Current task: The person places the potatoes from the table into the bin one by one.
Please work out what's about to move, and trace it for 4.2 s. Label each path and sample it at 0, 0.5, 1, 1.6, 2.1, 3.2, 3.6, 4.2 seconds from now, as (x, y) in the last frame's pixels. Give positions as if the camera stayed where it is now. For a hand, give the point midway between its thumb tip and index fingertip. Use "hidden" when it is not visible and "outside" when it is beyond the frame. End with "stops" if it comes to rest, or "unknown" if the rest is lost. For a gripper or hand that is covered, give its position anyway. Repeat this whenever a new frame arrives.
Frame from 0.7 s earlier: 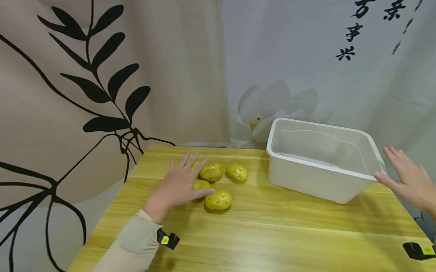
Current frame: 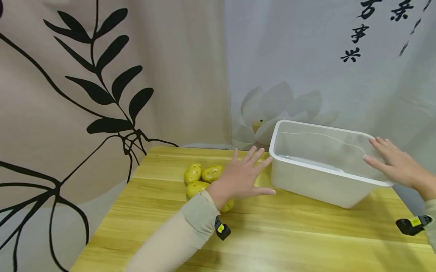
white plastic bin: (328, 162) (328, 163) (326, 164) (321, 167) (316, 170) (310, 176) (306, 177) (301, 179)
right hand: (363, 148) (360, 149) (360, 152) (348, 165) (330, 177) (282, 198) (263, 201) (249, 200)

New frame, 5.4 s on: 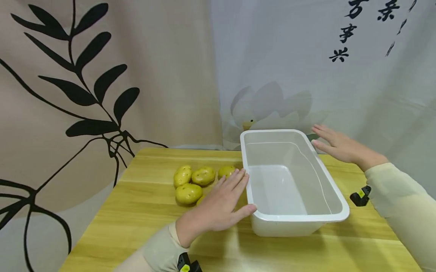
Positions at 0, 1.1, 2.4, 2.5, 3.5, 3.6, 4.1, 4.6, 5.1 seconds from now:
white plastic bin: (289, 182) (289, 186) (288, 197) (288, 197) (286, 197) stops
left hand: (247, 189) (247, 192) (238, 200) stops
right hand: (308, 136) (296, 141) (301, 150) (300, 150) (284, 141) (284, 141) (282, 143) (281, 143) unknown

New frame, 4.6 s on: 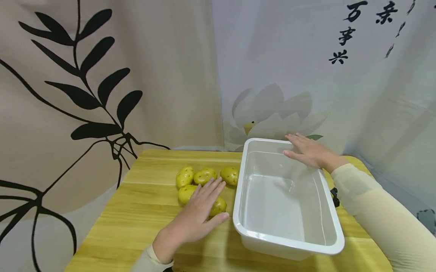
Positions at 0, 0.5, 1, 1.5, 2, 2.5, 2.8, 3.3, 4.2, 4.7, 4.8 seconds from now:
yellow potato: (217, 206) (217, 206) (217, 206) (217, 206) (217, 206) (212, 201) (212, 199) (211, 198) (204, 196) (204, 194) (206, 193)
left hand: (221, 198) (211, 200) (217, 200) unknown

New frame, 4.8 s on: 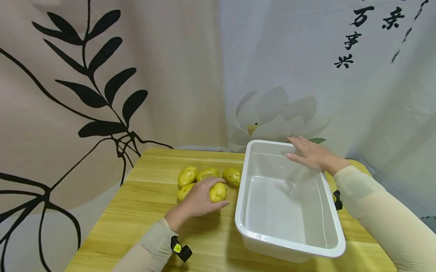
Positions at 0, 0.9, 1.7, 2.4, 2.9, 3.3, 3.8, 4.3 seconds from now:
yellow potato: (217, 193) (224, 183) (248, 179) (284, 182) (305, 191) (308, 196) (309, 208) (305, 216)
left hand: (223, 192) (231, 185) (254, 183) (286, 189) (306, 198) (307, 203) (307, 216) (304, 225)

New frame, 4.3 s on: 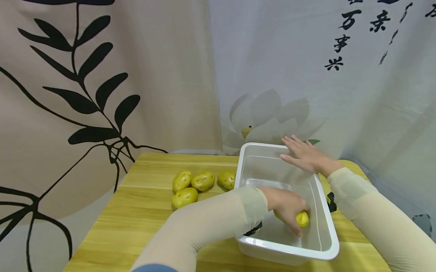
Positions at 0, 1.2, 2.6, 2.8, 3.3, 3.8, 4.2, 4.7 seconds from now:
yellow potato: (300, 218) (293, 226) stops
left hand: (299, 227) (293, 224) (302, 216) (301, 214) (292, 208) (268, 191) (242, 177) (216, 169)

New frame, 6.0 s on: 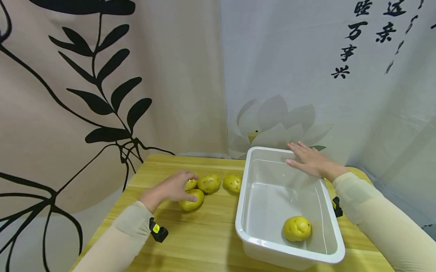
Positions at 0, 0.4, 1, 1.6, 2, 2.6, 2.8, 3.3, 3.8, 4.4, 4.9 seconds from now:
yellow potato: (191, 199) (191, 199) (195, 197) (197, 197) (197, 198) (196, 200) (195, 199) (195, 198) (197, 199) (201, 197) (206, 194)
left hand: (194, 188) (194, 193) (196, 197) (198, 197) (198, 199) (200, 202) (200, 202) (199, 200) (199, 201) (204, 198) (210, 195)

